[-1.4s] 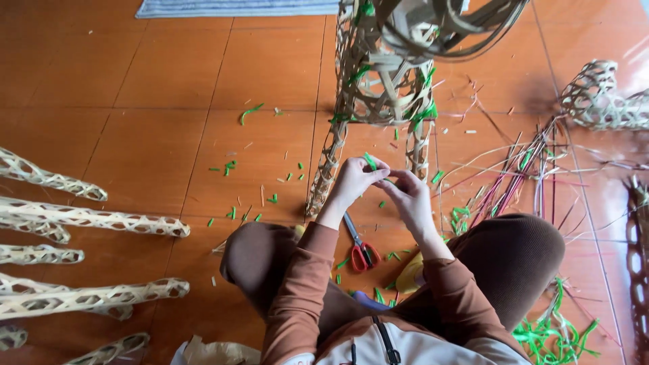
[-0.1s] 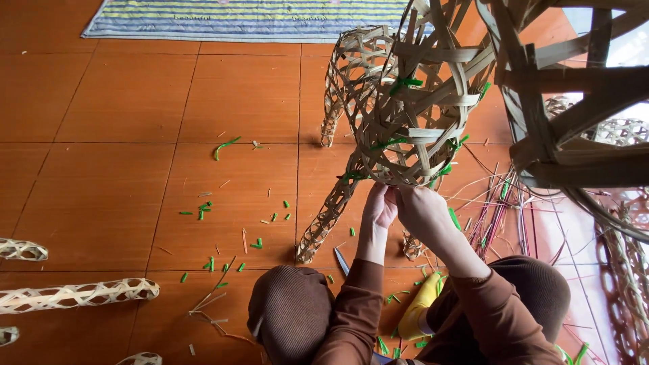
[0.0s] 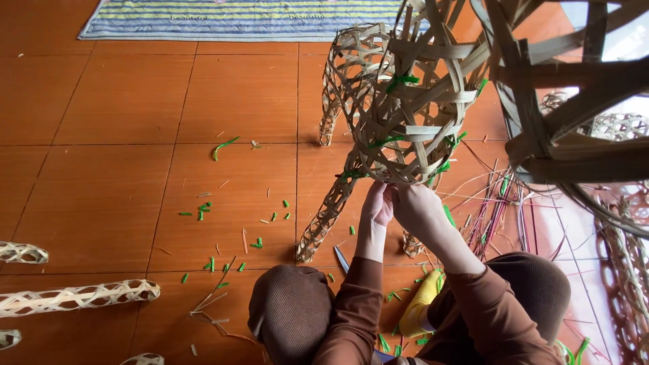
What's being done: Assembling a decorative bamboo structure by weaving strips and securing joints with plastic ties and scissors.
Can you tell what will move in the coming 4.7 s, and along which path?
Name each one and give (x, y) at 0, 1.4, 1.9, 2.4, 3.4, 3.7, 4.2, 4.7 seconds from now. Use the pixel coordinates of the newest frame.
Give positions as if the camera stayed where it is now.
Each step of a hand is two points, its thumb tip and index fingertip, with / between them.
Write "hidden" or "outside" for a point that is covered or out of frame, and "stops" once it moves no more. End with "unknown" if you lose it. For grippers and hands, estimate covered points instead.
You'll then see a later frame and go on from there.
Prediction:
woven bamboo animal frame: (411, 103) (469, 121) stops
green plastic tie: (447, 214) (406, 181) (420, 188) (425, 194) (405, 202) (416, 191) (404, 214) (414, 192)
left hand: (383, 175)/(385, 174) (396, 191)/(397, 183) (419, 204)/(416, 205) (429, 197)/(425, 198) (415, 197)/(416, 200) (415, 194)/(419, 204) (409, 199)/(409, 203) (414, 198)/(406, 206)
right hand: (391, 191)/(404, 203) (421, 184)/(416, 180) (426, 181)/(430, 184) (430, 186)/(433, 185) (413, 193)/(412, 193) (422, 191)/(421, 189) (414, 191)/(415, 192) (425, 193)/(425, 188)

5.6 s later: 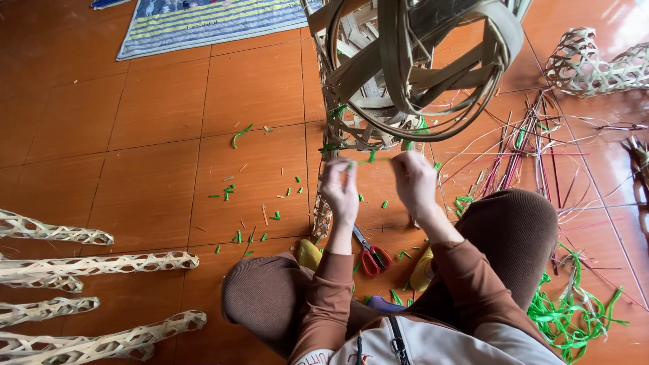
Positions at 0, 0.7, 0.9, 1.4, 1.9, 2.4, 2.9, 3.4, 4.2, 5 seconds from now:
green plastic tie: (371, 157) hidden hidden hidden hidden (388, 180) (379, 184) (380, 174) (381, 161) (381, 152)
left hand: (353, 161)/(354, 161) (365, 171)/(377, 168) (361, 174)/(372, 173) (350, 172)/(369, 169) (376, 187)/(378, 188) (380, 173)/(386, 173) (378, 168)/(374, 178) (379, 174)/(373, 174) (361, 168)/(357, 171) (336, 174)/(324, 157)
right hand: (392, 156)/(391, 161) (390, 178)/(392, 191) (397, 182)/(407, 175) (417, 162)/(407, 162) (393, 181)/(390, 180) (396, 177)/(390, 167) (385, 177)/(382, 170) (387, 166)/(383, 168) (403, 162)/(403, 166) (400, 170)/(411, 139)

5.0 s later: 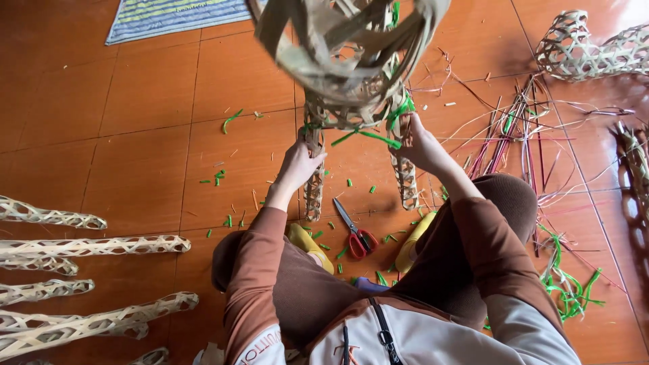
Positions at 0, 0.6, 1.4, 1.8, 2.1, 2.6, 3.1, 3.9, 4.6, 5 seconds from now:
woven bamboo animal frame: (355, 71) (354, 57) (354, 57) (354, 57) (354, 57) (354, 57) (354, 57) (336, 62) (331, 66) (326, 65)
red-handled scissors: (356, 233) (356, 233) (423, 212) (456, 201) (421, 153) (395, 146) (360, 227) (353, 233) stops
green plastic tie: (363, 134) (363, 134) (350, 129) (353, 126) (347, 127) (332, 115) stops
left hand: (323, 156)/(311, 138) (330, 169)/(325, 161) (368, 126)/(366, 130) (362, 136)/(371, 139) (358, 137)/(368, 145) (374, 153)/(380, 160) (286, 118)/(291, 128) (290, 117)/(291, 122) (299, 143)/(292, 121) (289, 134)/(282, 114)
right hand: (388, 151)/(400, 119) (367, 230)/(370, 230) (372, 236)/(377, 236) (451, 220)/(449, 208) (419, 173)/(428, 160) (384, 163)/(391, 158) (355, 238)/(365, 233) (374, 148)/(389, 114) (364, 138)/(378, 110) (354, 144)/(370, 112)

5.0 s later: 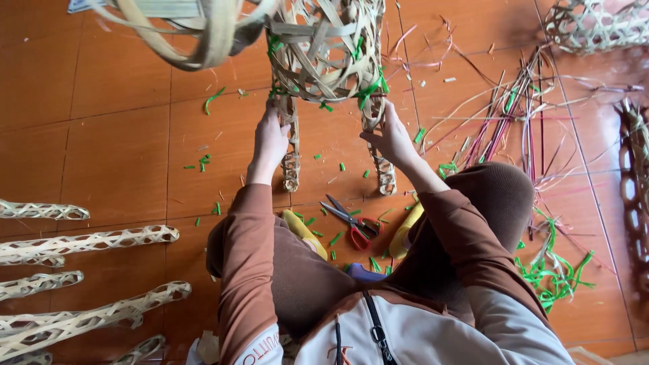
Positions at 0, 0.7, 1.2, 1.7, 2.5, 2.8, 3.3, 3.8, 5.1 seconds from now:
long green plastic tie: hidden hidden hidden hidden (508, 175) (507, 127) (406, 130) (457, 142) (388, 105)
left hand: (287, 126)/(278, 104) (273, 163)/(265, 146) (279, 164)/(273, 150) (310, 172)/(310, 152) (316, 172)/(312, 158) (377, 165)/(378, 151) (379, 139)/(384, 145) (338, 157)/(343, 162) (360, 122)/(356, 108)
right hand: (355, 136)/(372, 101) (373, 210)/(370, 209) (379, 197)/(385, 195) (513, 205)/(510, 202) (515, 179)/(512, 178) (518, 129)/(517, 127) (455, 126)/(451, 124) (600, 122)/(601, 119) (403, 110)/(401, 106)

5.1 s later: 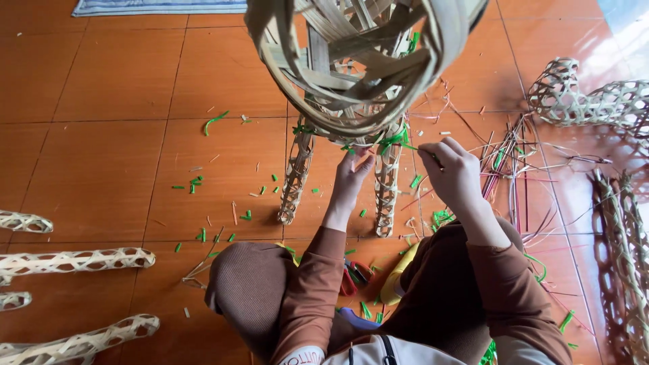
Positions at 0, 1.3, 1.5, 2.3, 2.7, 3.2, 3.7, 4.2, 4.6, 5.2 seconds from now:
woven bamboo animal frame: (353, 81) (359, 88) (357, 86) (360, 89) (362, 93) (358, 86) (359, 81) (360, 83) (354, 71) (354, 71)
long green plastic tie: (404, 145) (402, 143) (402, 142) (403, 140) (406, 139) (425, 207) (407, 132) (405, 134) (392, 142) (403, 142)
left hand: (373, 157)/(368, 143) (348, 182)/(352, 170) (342, 195)/(345, 182) (334, 201)/(334, 187) (334, 205)/(333, 191) (394, 154)/(385, 141) (387, 157)/(385, 161) (388, 152)/(380, 165) (366, 162)/(373, 161) (402, 149)/(399, 145)
right hand: (420, 152)/(419, 149) (417, 152)/(420, 164) (410, 150)/(416, 164) (414, 155)/(416, 162) (413, 160)/(417, 167) (409, 155)/(419, 162) (402, 139)/(409, 149) (403, 142)/(410, 150) (408, 145)/(412, 140) (409, 157)/(411, 154)

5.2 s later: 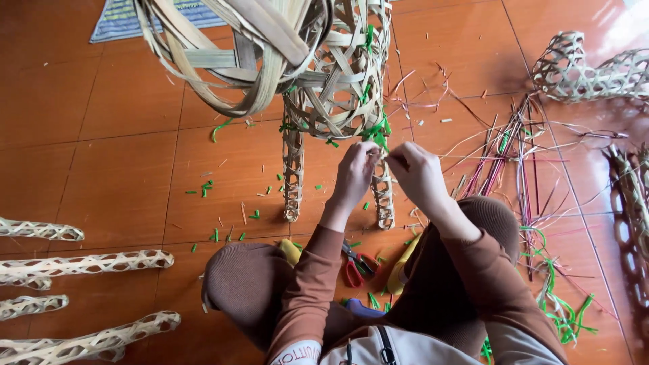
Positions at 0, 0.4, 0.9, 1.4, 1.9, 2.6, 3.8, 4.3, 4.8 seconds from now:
woven bamboo animal frame: (330, 76) (330, 76) (329, 88) (335, 90) (340, 90) (345, 92) (344, 103) stops
long green plastic tie: (381, 145) (386, 188) (404, 190) (393, 193) (393, 205) (388, 199) (394, 152) stops
left hand: (381, 152)/(378, 149) (386, 159)/(383, 159) (386, 153)/(384, 164) (383, 158)/(382, 157) (389, 165)/(382, 174) (384, 169)/(385, 174) (396, 169)/(400, 167) (387, 169)/(381, 155) (391, 175)/(384, 168)
right hand: (388, 160)/(389, 156) (389, 146)/(382, 148) (388, 153)/(382, 150) (388, 153)/(386, 151) (399, 141)/(401, 142) (419, 148)/(404, 151) (406, 164)/(399, 159) (391, 164)/(389, 162) (387, 166)/(388, 164)

